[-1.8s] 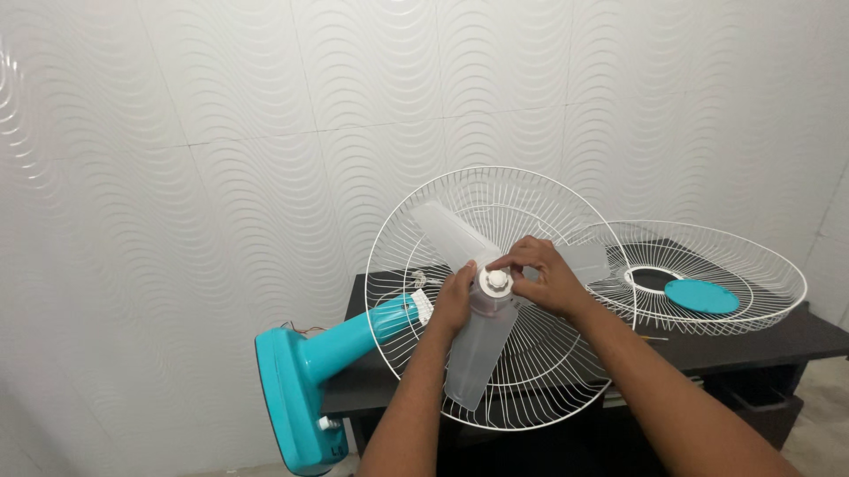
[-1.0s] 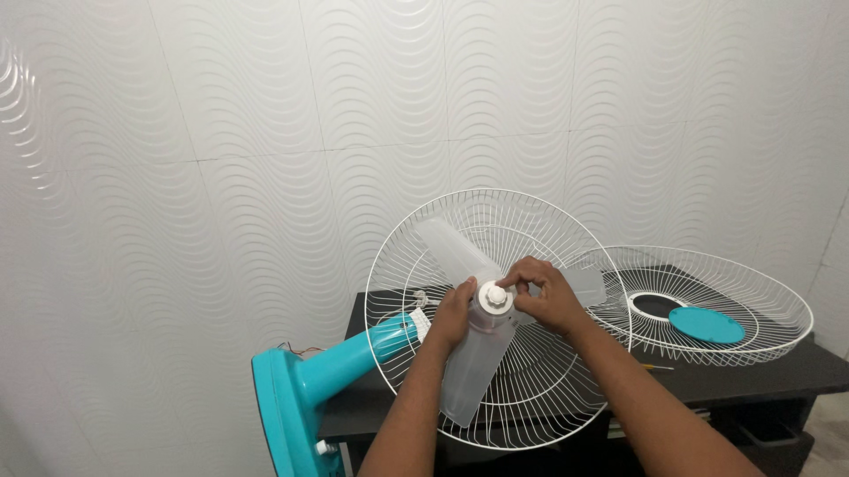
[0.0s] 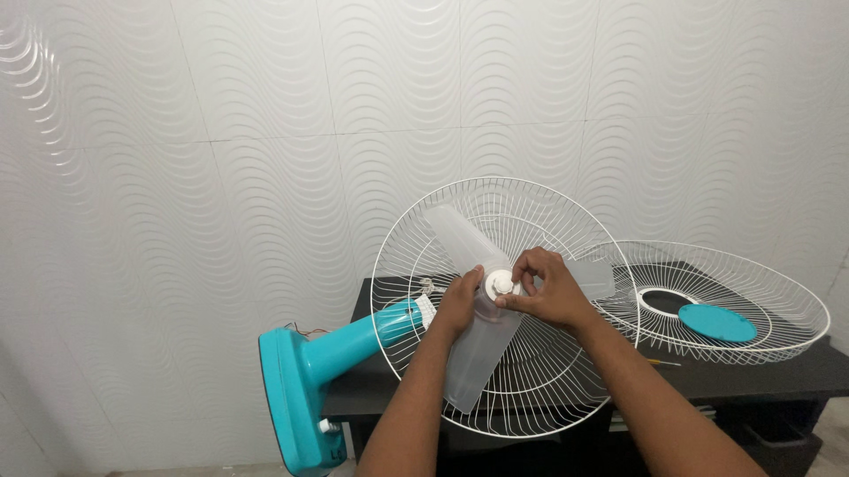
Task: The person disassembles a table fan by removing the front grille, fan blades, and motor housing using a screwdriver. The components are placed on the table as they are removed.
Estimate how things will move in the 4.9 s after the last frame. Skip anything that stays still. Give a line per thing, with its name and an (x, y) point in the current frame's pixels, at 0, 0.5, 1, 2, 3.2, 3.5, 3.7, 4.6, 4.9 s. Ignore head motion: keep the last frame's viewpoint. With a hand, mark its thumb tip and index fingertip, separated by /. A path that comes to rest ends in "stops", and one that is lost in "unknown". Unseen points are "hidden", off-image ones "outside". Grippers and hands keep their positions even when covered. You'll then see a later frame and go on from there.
translucent three-blade fan propeller: (497, 291) (497, 290) (497, 291) (496, 285) (489, 282) (485, 275) (487, 277) (487, 275) (484, 272)
white round blade cap: (501, 285) (501, 284) (501, 285) (587, 268) (696, 388) stops
left hand: (475, 268)/(487, 278) (475, 267)/(484, 278) (475, 267)/(485, 277) (467, 266)/(481, 274) (460, 265)/(484, 282) (456, 262)/(480, 277) (458, 261)/(479, 279) (405, 349)/(390, 320) (368, 344)/(326, 354)
right hand: (498, 306)/(511, 280) (504, 304)/(503, 269) (505, 306)/(510, 274) (596, 274)/(594, 258) (528, 338)/(526, 340) (478, 339)/(479, 360) (475, 342)/(474, 369) (483, 336)/(475, 323) (482, 332)/(470, 331)

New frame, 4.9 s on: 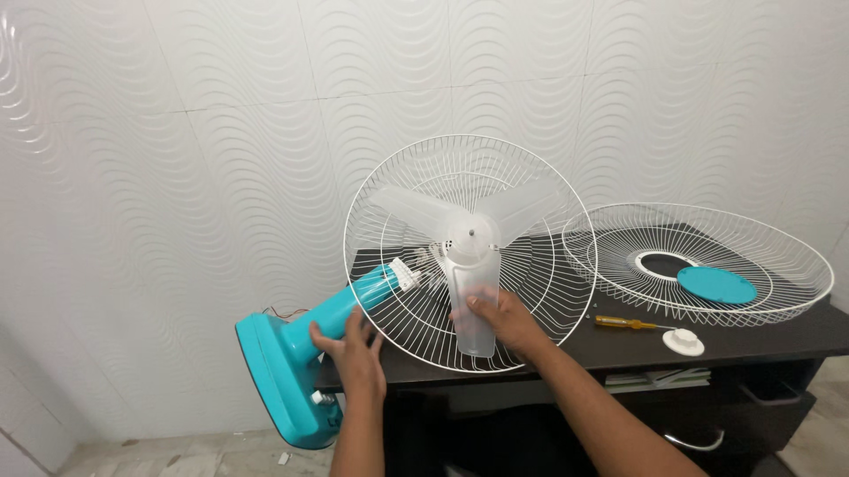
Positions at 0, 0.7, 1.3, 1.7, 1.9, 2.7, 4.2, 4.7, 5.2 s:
teal table fan with white rear grille: (383, 281) (383, 261) (383, 266) (383, 268) (385, 268) (387, 267) (390, 267) (400, 270) (400, 266)
translucent three-blade fan propeller: (471, 237) (477, 235) (469, 234) (467, 231) (470, 230) (472, 229) (532, 174) (717, 248) (680, 254)
left hand: (356, 313)/(317, 325) (359, 278)/(315, 274) (376, 290)/(329, 281) (376, 292)/(332, 285) (376, 295)/(333, 283) (376, 299)/(333, 282) (378, 306)/(336, 280) (385, 310)/(343, 280) (385, 307)/(340, 277)
right hand: (470, 297)/(459, 297) (471, 293)/(461, 299) (464, 293)/(462, 284) (467, 292)/(464, 278) (472, 293)/(467, 277) (493, 302)/(482, 270) (567, 252)/(571, 243) (723, 264)/(734, 267) (630, 223)/(640, 212)

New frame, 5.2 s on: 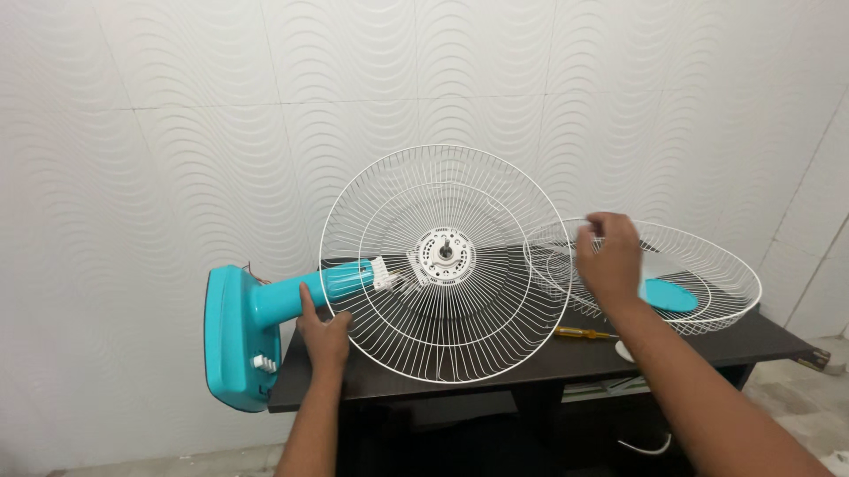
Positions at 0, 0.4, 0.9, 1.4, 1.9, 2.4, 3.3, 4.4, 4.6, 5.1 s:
translucent three-blade fan propeller: (625, 264) (591, 270) stops
white grille lock nut: (446, 253) (437, 257) (436, 272) (432, 271) (436, 268) stops
left hand: (345, 317)/(298, 286) (334, 320)/(290, 284) stops
right hand: (579, 234)/(588, 225) (420, 260)/(447, 247) (425, 276)/(445, 263) (434, 293)/(425, 263) (432, 281)/(445, 254) (420, 281)/(438, 257) (448, 274)/(428, 257) (447, 274)/(446, 248) (454, 263)/(449, 247) (432, 284)/(431, 255)

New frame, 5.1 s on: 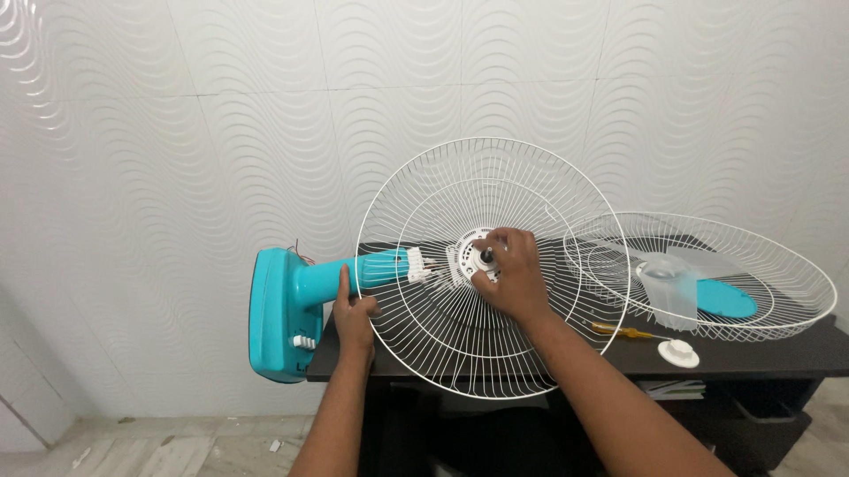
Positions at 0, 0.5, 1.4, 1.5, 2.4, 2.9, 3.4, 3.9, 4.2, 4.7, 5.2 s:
right hand: (479, 275)/(480, 245) (485, 273)/(478, 251) (476, 275)/(483, 248) (477, 277)/(481, 249) (474, 266)/(500, 248) (480, 275)/(484, 249) (476, 268)/(495, 243) (472, 265)/(498, 246) (468, 261)/(499, 250) (485, 276)/(476, 255) (465, 265)/(503, 250)

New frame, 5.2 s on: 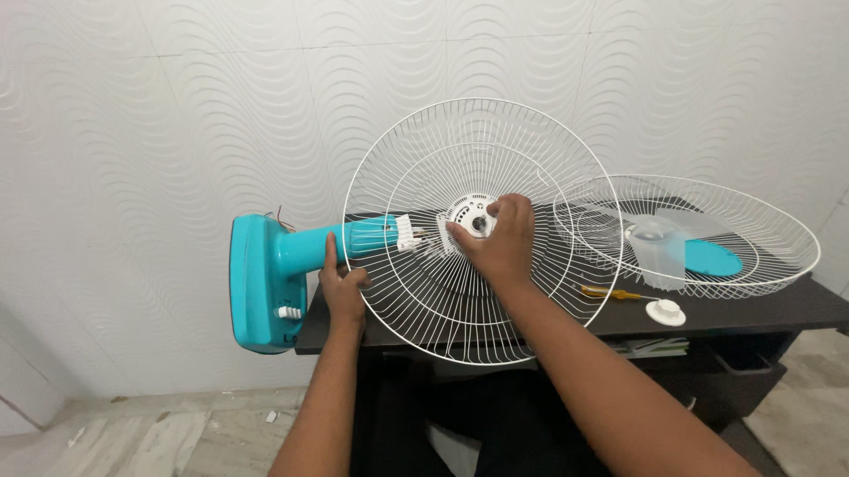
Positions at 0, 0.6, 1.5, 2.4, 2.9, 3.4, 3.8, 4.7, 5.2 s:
right hand: (455, 229)/(494, 214) (476, 237)/(471, 217) (469, 239)/(477, 210) (463, 230)/(487, 209) (488, 234)/(467, 227) (465, 235)/(481, 207) (492, 235)/(470, 214) (481, 240)/(479, 210) (470, 246)/(476, 218)

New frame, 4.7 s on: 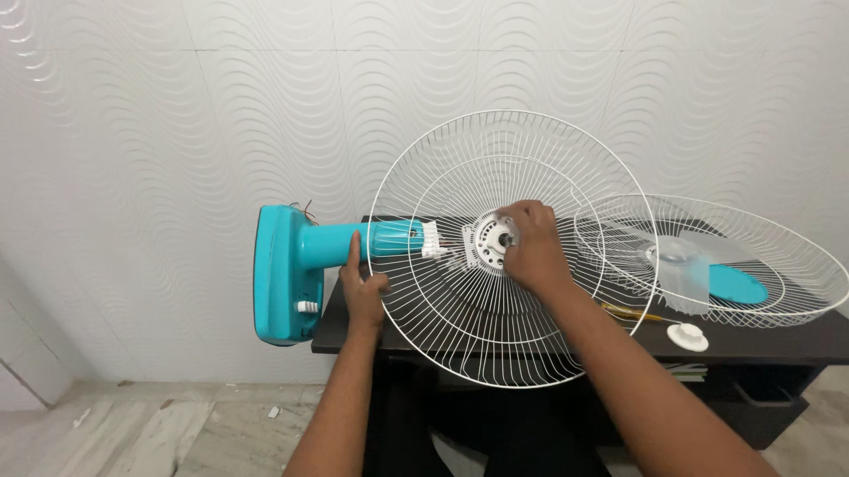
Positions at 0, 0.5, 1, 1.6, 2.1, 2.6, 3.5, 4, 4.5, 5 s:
white grille lock nut: (504, 241) (506, 243) (508, 242) (511, 249) (510, 245) (508, 238) (510, 251) (512, 251) (759, 340) (742, 340)
right hand: (503, 253)/(503, 223) (492, 257)/(500, 230) (500, 257)/(515, 227) (505, 271)/(487, 251) (494, 256)/(514, 229) (505, 256)/(513, 223) (515, 260)/(497, 252) (507, 279)/(506, 251) (739, 337)/(762, 315) (729, 342)/(750, 330)

